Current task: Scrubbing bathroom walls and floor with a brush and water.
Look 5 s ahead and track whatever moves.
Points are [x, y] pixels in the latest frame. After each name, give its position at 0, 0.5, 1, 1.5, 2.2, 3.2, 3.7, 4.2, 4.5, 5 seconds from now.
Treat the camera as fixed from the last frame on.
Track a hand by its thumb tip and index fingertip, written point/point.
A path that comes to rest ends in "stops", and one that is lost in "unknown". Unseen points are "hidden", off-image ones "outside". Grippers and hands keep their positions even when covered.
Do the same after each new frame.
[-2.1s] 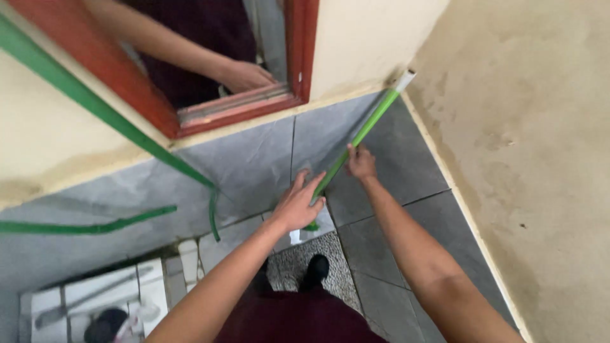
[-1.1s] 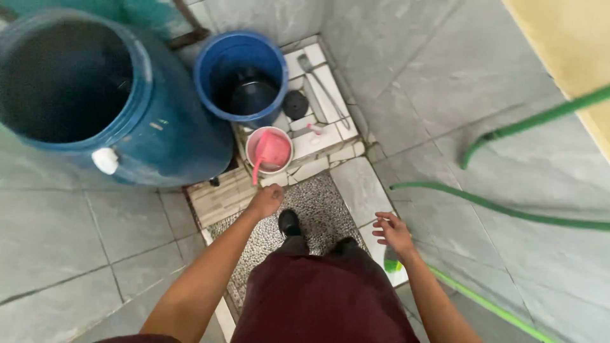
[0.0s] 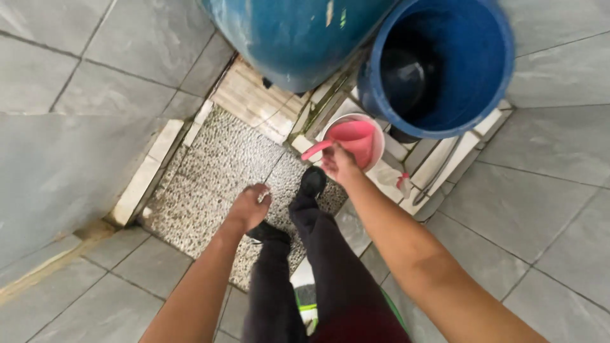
pink plastic water dipper: [350, 142] [350, 135] [347, 141] [296, 155] [231, 108] [343, 155] [360, 133] [350, 137] [352, 136] [337, 152]
left hand: [268, 200]/[265, 191] [235, 216]/[235, 211] [233, 222]/[235, 217] [217, 206]/[218, 202] [184, 249]/[187, 245] [221, 244]/[222, 240] [262, 199]/[261, 197] [283, 189]/[282, 185] [276, 189]/[274, 185] [255, 211]/[255, 207]
right hand: [332, 145]/[325, 151] [341, 154]/[350, 155] [342, 153]/[345, 157] [301, 173]/[307, 179] [235, 139]/[247, 134] [344, 177]/[356, 182] [362, 157]/[367, 162] [341, 158]/[350, 154] [346, 153]/[357, 150] [341, 175]/[345, 186]

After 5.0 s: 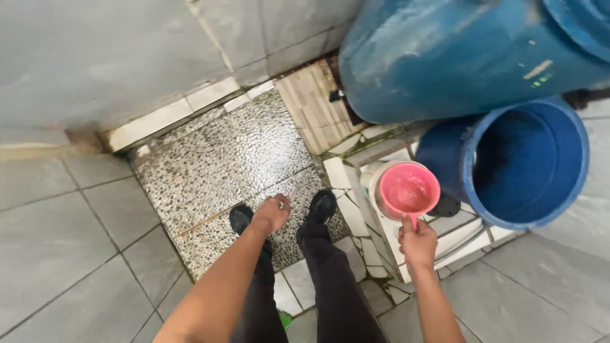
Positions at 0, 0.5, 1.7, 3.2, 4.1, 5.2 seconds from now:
pink plastic water dipper: [409, 191] [312, 158] [374, 174] [392, 204] [392, 204] [422, 191]
left hand: [288, 206]/[286, 202] [219, 224]/[220, 222] [229, 225]/[229, 223] [251, 175]/[294, 153] [253, 181]/[309, 163] [359, 197]/[354, 199]
right hand: [402, 214]/[400, 226] [310, 182]/[317, 181] [362, 197]/[359, 209] [349, 182]/[322, 145] outside/[136, 308] [395, 205]/[390, 208]

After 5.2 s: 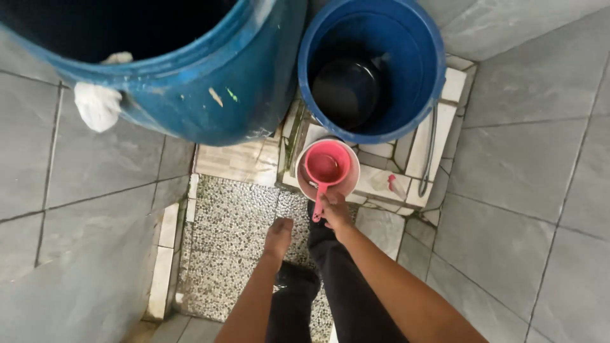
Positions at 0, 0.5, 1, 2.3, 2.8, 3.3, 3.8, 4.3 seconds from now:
pink plastic water dipper: [327, 166] [323, 168] [287, 115] [224, 18] [129, 8] outside [548, 112] [392, 224]
left hand: [290, 223]/[292, 224] [250, 216]/[254, 212] [63, 172]/[77, 145] outside outside outside/[96, 6] [258, 134]/[246, 52] [289, 268]/[287, 258]
right hand: [320, 197]/[326, 195] [321, 193]/[319, 193] [313, 206]/[306, 241] [204, 54]/[207, 53] [159, 20]/[163, 27] outside [580, 275]/[536, 281] [390, 253]/[391, 246]

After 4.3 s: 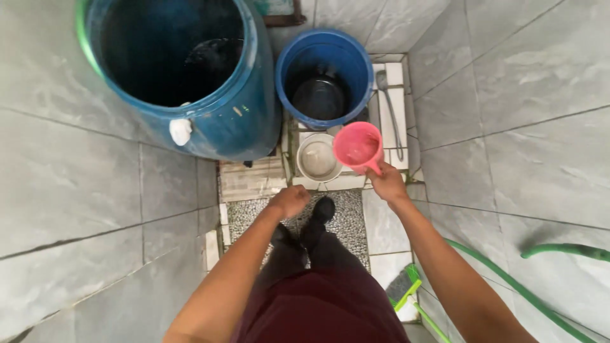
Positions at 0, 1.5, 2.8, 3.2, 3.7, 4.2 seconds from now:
pink plastic water dipper: [358, 148] [319, 83] [233, 69] [196, 91] [147, 26] outside
left hand: [309, 197]/[307, 197] [289, 162]/[281, 158] [157, 60]/[145, 57] [143, 49]/[136, 50] [120, 26]/[110, 21] outside
right hand: [364, 167]/[366, 167] [340, 123]/[349, 134] [207, 85]/[213, 87] [199, 84]/[204, 90] [167, 36]/[173, 49] outside/[200, 7]

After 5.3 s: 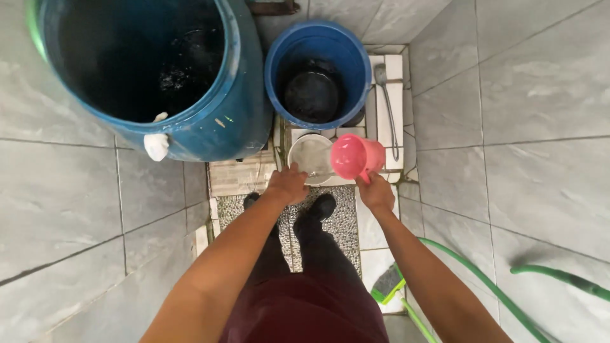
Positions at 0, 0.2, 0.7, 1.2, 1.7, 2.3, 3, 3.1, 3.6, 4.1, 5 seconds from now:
pink plastic water dipper: [356, 157] [368, 151] [381, 143] [372, 191] [355, 181] [349, 191] [332, 128] [333, 102] [323, 94] [316, 88] [316, 88]
left hand: [307, 190]/[304, 176] [303, 193]/[299, 182] [292, 199]/[289, 186] [299, 207]/[292, 203] [302, 223]/[297, 222] [298, 251]/[296, 248] [301, 237]/[299, 232] [308, 219]/[307, 214] [334, 215]/[333, 213] [339, 224]/[339, 222] [354, 220]/[352, 223]
right hand: [356, 176]/[368, 171] [360, 176]/[370, 178] [366, 188]/[373, 193] [368, 219]/[369, 230] [374, 213]/[372, 211] [363, 219]/[364, 221] [346, 173]/[351, 173] [344, 140]/[349, 137] [335, 96]/[335, 99] [360, 112]/[355, 112] [396, 157]/[405, 145]

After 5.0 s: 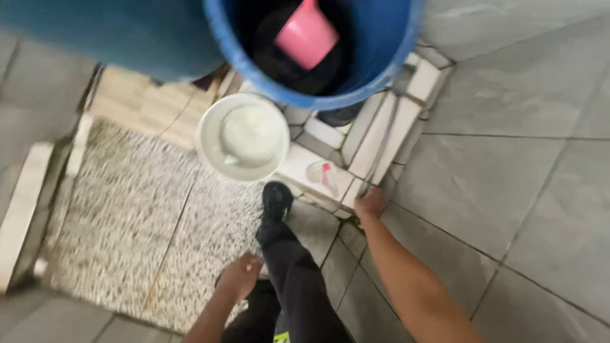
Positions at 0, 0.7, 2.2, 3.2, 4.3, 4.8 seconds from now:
pink plastic water dipper: [307, 35] [307, 35] [307, 35] [307, 54] [234, 143] [226, 149]
grey long-handled scrub brush: [386, 131] [412, 181] [143, 204] [170, 168] [155, 260] [152, 291]
left hand: [258, 262]/[255, 262] [236, 285]/[235, 283] [153, 201]/[183, 191] [172, 179]/[186, 185] [147, 268]/[177, 268] [144, 303]/[170, 305]
right hand: [362, 199]/[381, 189] [402, 227]/[395, 232] [162, 277]/[163, 228] [326, 38]/[337, 32] [249, 185]/[232, 138] [241, 173]/[246, 135]

